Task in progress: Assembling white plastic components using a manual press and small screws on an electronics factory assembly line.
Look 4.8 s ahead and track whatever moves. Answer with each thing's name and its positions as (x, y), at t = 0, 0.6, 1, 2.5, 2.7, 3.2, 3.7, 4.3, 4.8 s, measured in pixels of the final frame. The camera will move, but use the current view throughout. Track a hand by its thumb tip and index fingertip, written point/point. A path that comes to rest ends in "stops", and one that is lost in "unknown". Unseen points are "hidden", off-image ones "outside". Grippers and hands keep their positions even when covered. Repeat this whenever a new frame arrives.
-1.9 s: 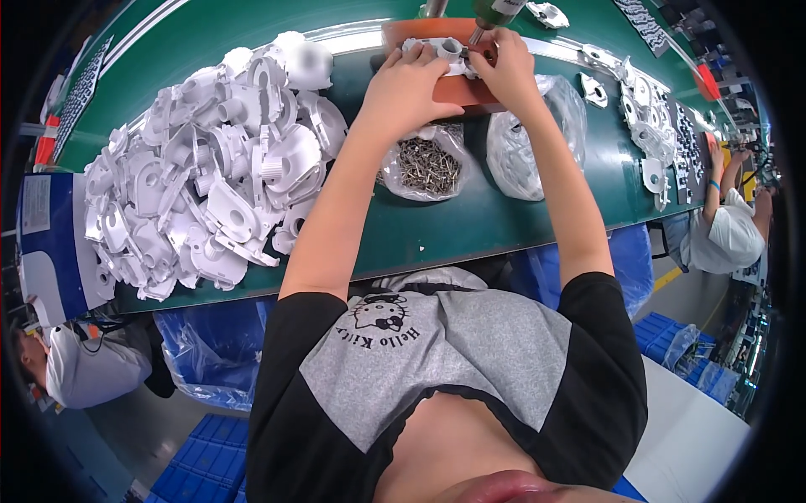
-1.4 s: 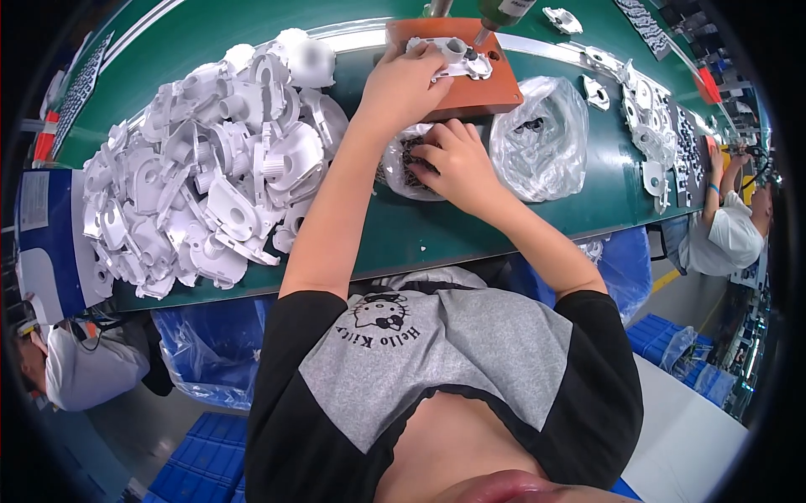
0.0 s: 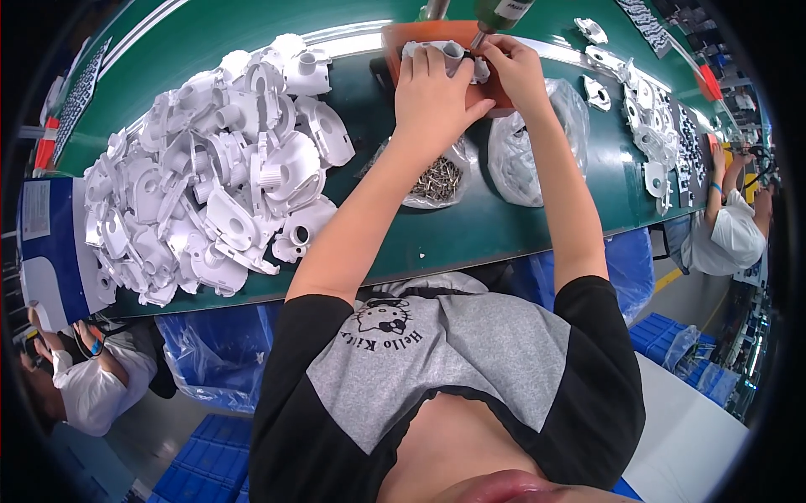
white plastic housing assembly: (445, 59) (445, 59) (445, 59) (445, 59) (445, 59) (445, 59) (457, 56) (406, 84) (383, 42)
metal press lever with red grip: hidden hidden hidden (677, 76) (612, 95) (619, 71) hidden hidden hidden
left hand: (482, 98)/(466, 59) (465, 111)/(467, 66) (456, 114)/(450, 65) (456, 115)/(451, 71) (453, 115)/(450, 71) (464, 101)/(438, 52) (456, 77)/(456, 42) (372, 39)/(367, 34) (397, 68)/(357, 41)
right hand: (484, 43)/(478, 42) (470, 48)/(474, 46) (471, 54)/(474, 43) (728, 208)/(709, 187) (652, 205)/(638, 199) (671, 187)/(655, 186) unknown

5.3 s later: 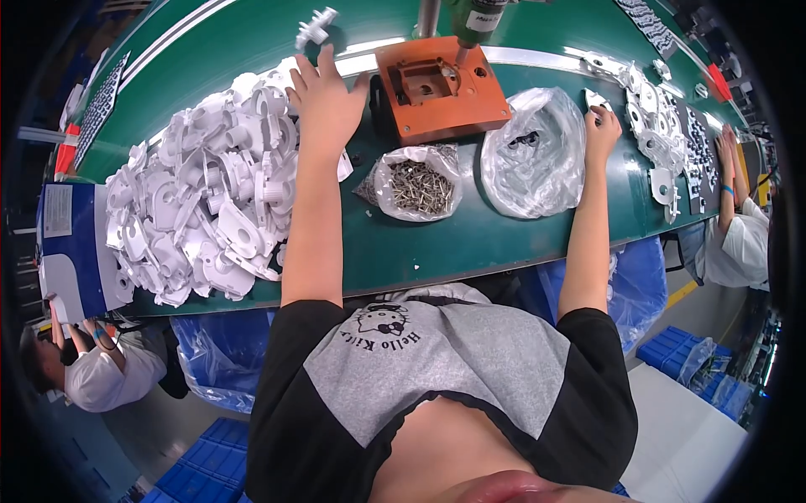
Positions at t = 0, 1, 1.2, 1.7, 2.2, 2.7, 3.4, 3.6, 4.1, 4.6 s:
white plastic housing with tube socket: hidden (429, 80) (505, 122) (491, 100) (478, 85) (441, 72) stops
flat white plastic cover plate: (596, 102) (599, 105) (524, 123) (504, 109) (492, 100) hidden hidden hidden hidden hidden
small black plastic piece: hidden hidden hidden hidden hidden (525, 139) (479, 72) (460, 69) stops
left hand: (360, 75)/(324, 48) (409, 83)/(408, 63) (487, 126)/(489, 104) (478, 108)/(478, 92) (475, 100)/(481, 80) (436, 90)/(441, 74) (458, 131)/(447, 86) (461, 130)/(449, 84) stops
right hand: (587, 112)/(591, 105) (591, 117)/(603, 108) (526, 147)/(542, 108) (507, 141)/(513, 93) (485, 140)/(498, 98) (525, 144)/(533, 139) (485, 73)/(488, 63) (464, 72)/(464, 63) (466, 86)/(463, 72) (426, 177)/(423, 169)

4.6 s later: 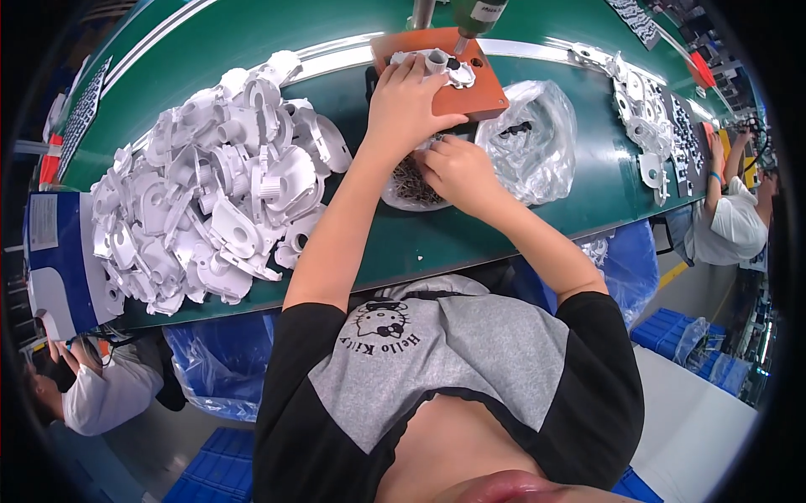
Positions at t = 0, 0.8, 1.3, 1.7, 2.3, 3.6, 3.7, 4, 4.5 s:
small metal screw: hidden hidden hidden (424, 155) (496, 82) (461, 60) stops
right hand: (424, 168)/(421, 160) (422, 165)/(421, 158) (420, 168)/(418, 156) (434, 161)/(434, 154) (501, 81)/(500, 86) (463, 57)/(466, 62) (463, 57)/(465, 62) (456, 57)/(459, 59) (451, 59)/(463, 61)

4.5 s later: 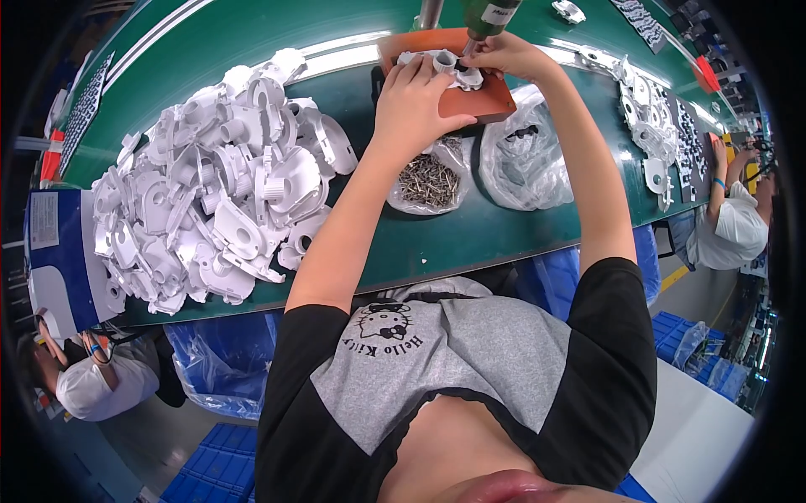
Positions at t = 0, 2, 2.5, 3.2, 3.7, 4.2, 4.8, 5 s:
white plastic housing with tube socket: (442, 67) (442, 67) (442, 67) (442, 67) (453, 71) (451, 68) (279, 9) (302, 5)
pile of white cover plates: (647, 114) (647, 114) (647, 114) (647, 114) (647, 114) (647, 114) (632, 91) (629, 112)
metal press lever with red grip: hidden hidden hidden (595, 80) hidden hidden outside outside
left hand: (467, 119)/(447, 78) (469, 120)/(451, 80) (467, 122)/(450, 79) (463, 119)/(445, 75) (460, 100)/(422, 53) (425, 76)/(425, 66) outside outside

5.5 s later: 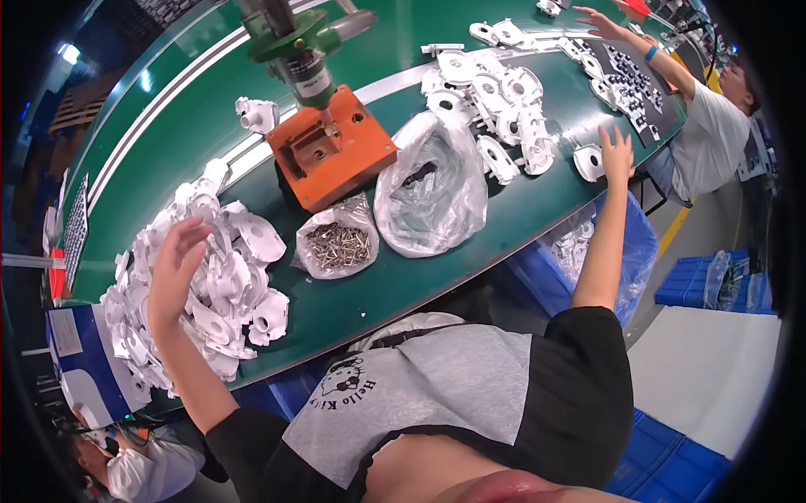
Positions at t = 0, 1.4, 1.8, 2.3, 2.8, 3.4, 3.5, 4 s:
white plastic housing with tube socket: hidden hidden hidden (238, 278) (235, 257) (323, 165) (325, 172) (296, 192)
flat white plastic cover plate: hidden (541, 56) (531, 47) (515, 33) (429, 143) (351, 156) (351, 166) (338, 149)
left hand: (202, 240)/(201, 215) (224, 278)/(230, 249) (221, 313)/(221, 293) (273, 302)/(252, 288) (253, 266)/(235, 254) (296, 173)/(299, 149) (311, 171)/(314, 145) (294, 177)/(298, 161)
right hand: (599, 130)/(615, 125) (526, 69)/(532, 65) (477, 38)/(487, 26) (523, 23)/(517, 21) (451, 119)/(417, 123) (336, 213)/(348, 117) (337, 209)/(342, 125) (339, 190)/(337, 122)

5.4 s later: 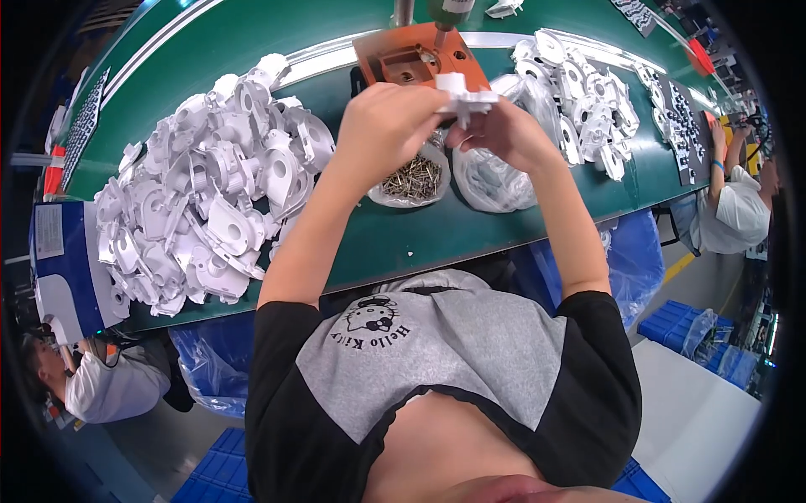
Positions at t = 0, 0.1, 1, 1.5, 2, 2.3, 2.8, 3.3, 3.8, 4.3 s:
white plastic housing with tube socket: (458, 98) (434, 74) (420, 62) stops
small black plastic piece: hidden hidden hidden (461, 54) (433, 56) stops
small metal screw: hidden hidden hidden hidden hidden hidden hidden hidden (461, 61) (445, 52)
left hand: (434, 116)/(439, 102) (419, 98)/(422, 82) (439, 108)/(425, 68) (440, 109)/(427, 68) (440, 110)/(425, 68) (440, 110)/(426, 68) (428, 89)/(425, 68) (428, 91)/(425, 69) (439, 113)/(430, 67) (437, 112)/(428, 68)
right hand: (481, 91)/(449, 107) (495, 99)/(470, 107) (486, 133)/(495, 129) (471, 55)/(466, 47) (441, 74)/(436, 58) (449, 99)/(444, 80) (403, 160)/(403, 151) (404, 160)/(402, 152) (465, 63)/(469, 65) (446, 49)/(454, 52)

